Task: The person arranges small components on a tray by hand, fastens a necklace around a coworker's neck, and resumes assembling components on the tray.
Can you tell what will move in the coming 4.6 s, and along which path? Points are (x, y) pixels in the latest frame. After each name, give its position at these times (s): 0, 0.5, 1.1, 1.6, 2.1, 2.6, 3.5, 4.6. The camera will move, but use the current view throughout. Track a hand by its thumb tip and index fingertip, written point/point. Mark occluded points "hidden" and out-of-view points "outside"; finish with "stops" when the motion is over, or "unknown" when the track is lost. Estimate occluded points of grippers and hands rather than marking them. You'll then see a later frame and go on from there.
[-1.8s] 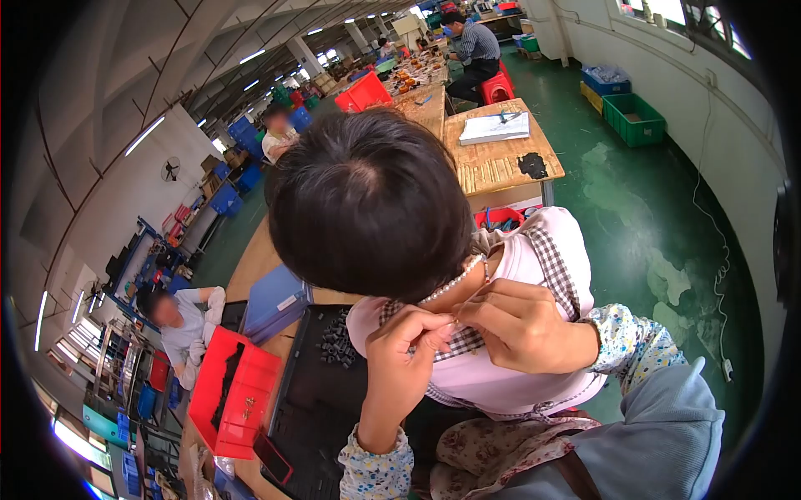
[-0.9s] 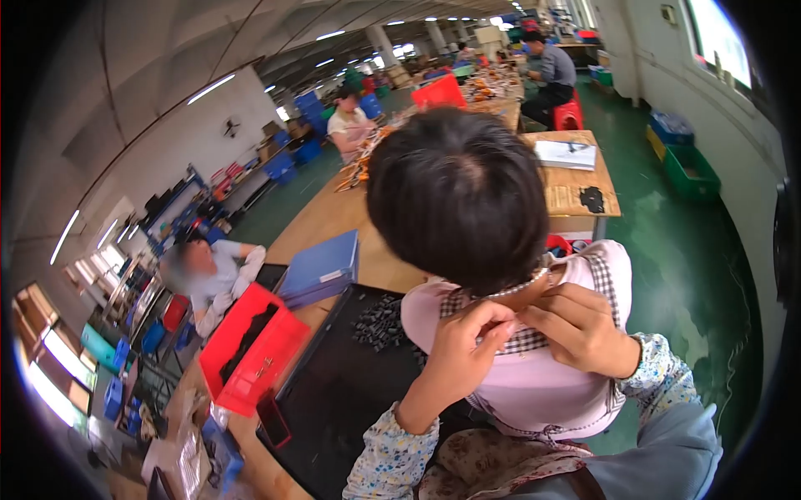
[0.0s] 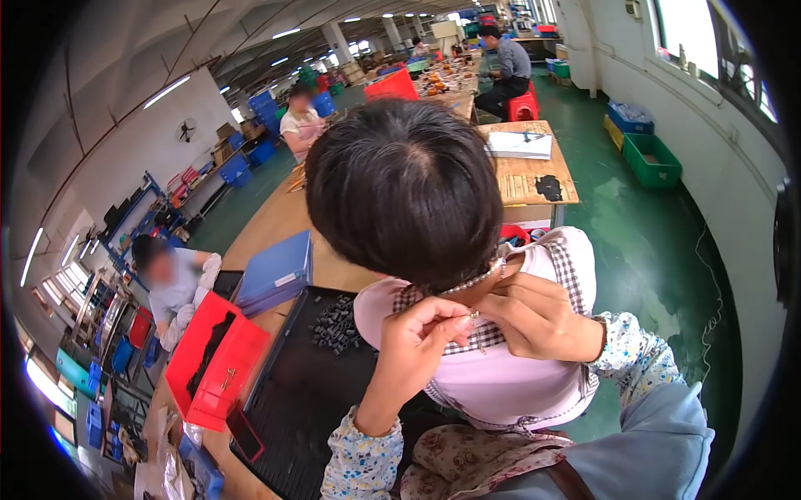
left hand: (464, 319)/(465, 314) (462, 320)/(463, 315) (460, 312)/(465, 310) (462, 311)/(465, 310) (463, 313)/(459, 301) (462, 315)/(453, 297) (457, 340)/(452, 314) (411, 438)/(409, 434)
right hand: (501, 314)/(485, 297) (502, 319)/(487, 303) (504, 321)/(490, 305) (503, 321)/(489, 305) (490, 320)/(489, 310) (493, 322)/(489, 313) (525, 316)/(516, 298) (447, 431)/(427, 426)

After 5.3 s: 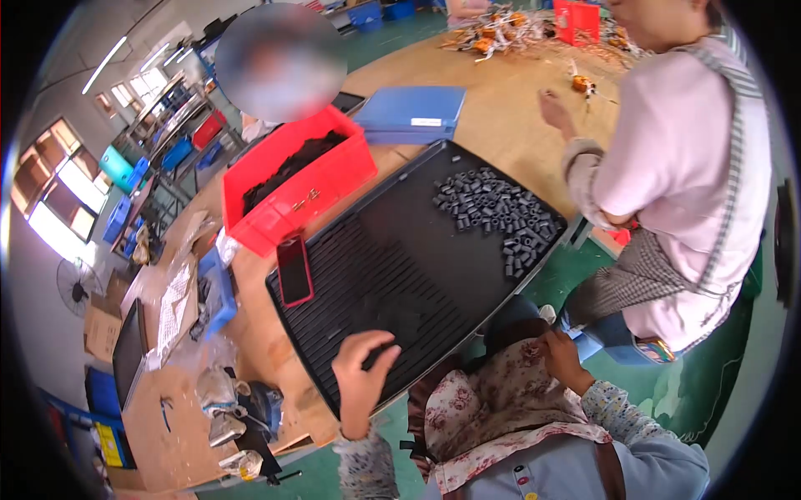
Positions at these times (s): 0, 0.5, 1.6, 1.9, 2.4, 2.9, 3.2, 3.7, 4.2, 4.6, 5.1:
small gray tube: hidden hidden hidden (423, 258) (399, 289) (397, 233) (389, 234) hidden hidden hidden hidden
small gray tube: hidden hidden hidden hidden hidden hidden hidden hidden hidden (399, 292) (390, 232)
left hand: (397, 351)/(390, 338) (372, 306)/(367, 293) (404, 306)/(401, 298) (400, 305)/(397, 294) (402, 306)/(401, 296) (409, 303)/(403, 283) (420, 309)/(417, 299) (404, 296)/(400, 293) (405, 300)/(402, 294) (408, 303)/(404, 301) (419, 302)/(411, 285)
right hand: (539, 348)/(542, 346) (532, 342)/(537, 341) (465, 238)/(455, 224) (427, 259)/(426, 252) (403, 287)/(403, 283) (398, 234)/(398, 230) (394, 230)/(393, 230) (390, 242)/(385, 236) (440, 227)/(432, 216) (401, 290)/(403, 287) (393, 230)/(395, 227)

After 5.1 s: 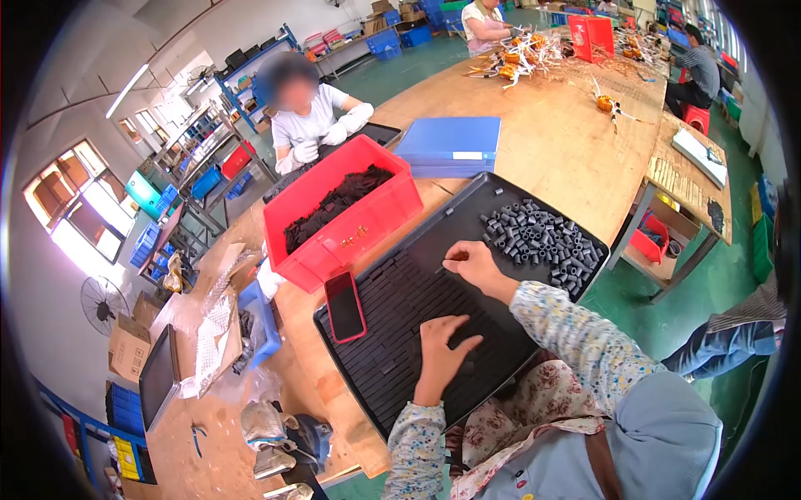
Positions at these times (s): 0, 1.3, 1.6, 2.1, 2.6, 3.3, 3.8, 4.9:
small gray tube: hidden (455, 326) (454, 320) (455, 317) (456, 317) (435, 259) (427, 267) hidden
left hand: (475, 337)/(467, 320) (456, 334)/(457, 332) (458, 333)/(453, 322) (453, 332)/(451, 322) (454, 334)/(452, 328) (450, 353)/(440, 341) (446, 345)/(441, 342) (439, 341)/(437, 340)
right hand: (445, 267)/(447, 263) (458, 322)/(456, 316) (459, 320)/(451, 315) (461, 317)/(458, 313) (461, 316)/(459, 314) (435, 253)/(437, 253) (428, 263)/(428, 262) (450, 237)/(439, 223)

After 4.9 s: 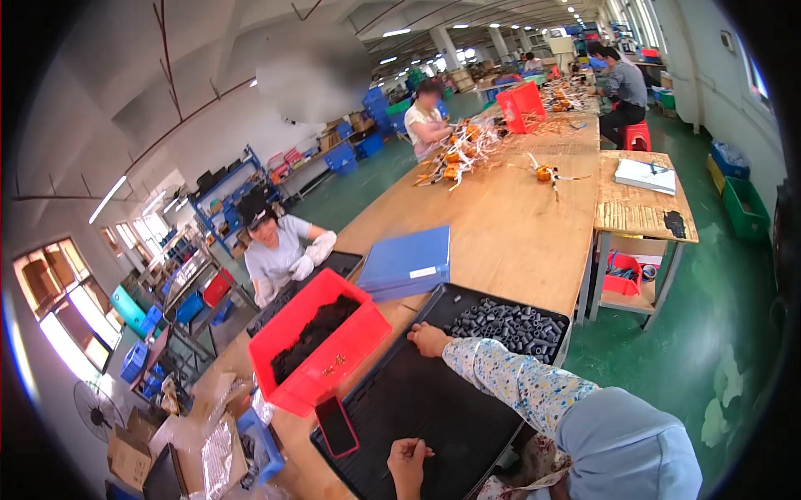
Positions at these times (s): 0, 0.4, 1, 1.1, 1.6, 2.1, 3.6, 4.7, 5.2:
small gray tube: hidden hidden (422, 441) (422, 442) (410, 391) (403, 378) hidden hidden hidden
small gray tube: hidden hidden hidden hidden hidden hidden (429, 440) (428, 442) (433, 414)
left hand: (422, 442)/(421, 442) (428, 445)/(423, 436) (429, 447)/(428, 443) (428, 447)/(427, 442) (420, 443)/(411, 435) (444, 449)/(432, 440) (433, 448)/(429, 443) (430, 443)/(427, 438) (425, 457)/(411, 446)
right hand: (420, 350)/(409, 340) (446, 362)/(435, 349) (422, 439)/(423, 435) (425, 439)/(424, 435) (414, 389)/(414, 387) (404, 378)/(400, 374) (430, 432)/(431, 429) (434, 443)/(431, 438) (438, 421)/(439, 417)

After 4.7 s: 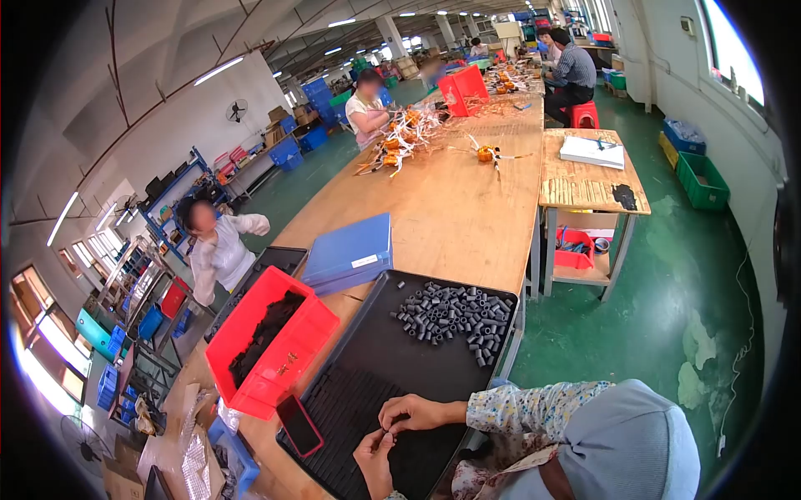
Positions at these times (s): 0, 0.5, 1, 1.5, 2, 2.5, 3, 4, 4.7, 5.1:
small gray tube: (387, 432) (387, 403) (394, 389) (350, 364) hidden hidden hidden hidden hidden hidden
small black sheet: hidden hidden hidden hidden (353, 441) (358, 437) (357, 431) (355, 420) (360, 423) hidden
left hand: (390, 433)/(386, 429) (385, 448)/(370, 438) (404, 432)/(375, 413) (375, 429)/(358, 419) (363, 434)/(355, 429) (371, 434)/(359, 425) (368, 427)/(360, 420) (365, 422)/(358, 419) (367, 425)/(364, 422) (359, 426)/(358, 420)
right hand: (393, 433)/(389, 428) (393, 410)/(393, 406) (397, 391)/(394, 382) (347, 357)/(346, 355) (373, 309)/(375, 305) (390, 307)/(381, 306) (344, 364)/(334, 361) (367, 364)/(348, 362) (353, 417)/(351, 414) (359, 418)/(353, 416)

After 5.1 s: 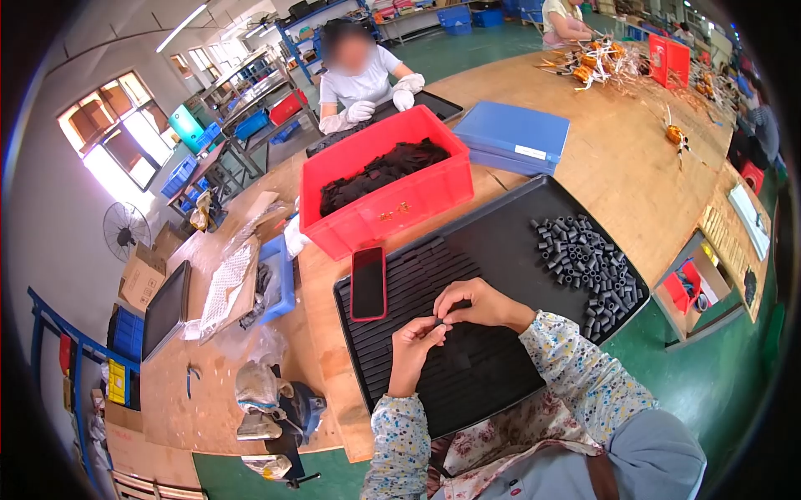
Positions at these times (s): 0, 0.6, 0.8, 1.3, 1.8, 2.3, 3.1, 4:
small gray tube: (439, 321) (455, 245) hidden hidden hidden hidden hidden hidden
small black sheet: hidden hidden hidden hidden hidden (426, 336) (429, 325) (446, 330)
left hand: (443, 328)/(444, 320) (459, 338)/(454, 327) (462, 341)/(455, 330) (459, 340)/(452, 335) (462, 341)/(453, 332) (448, 331)/(440, 329) (439, 325)/(431, 326) (452, 332)/(454, 328)
right hand: (448, 319)/(444, 314) (459, 243)/(455, 241) (465, 246)/(462, 238) (525, 250)/(523, 238) (453, 322)/(453, 316) (457, 316)/(458, 307) (457, 315)/(460, 308) (455, 327)/(453, 322)

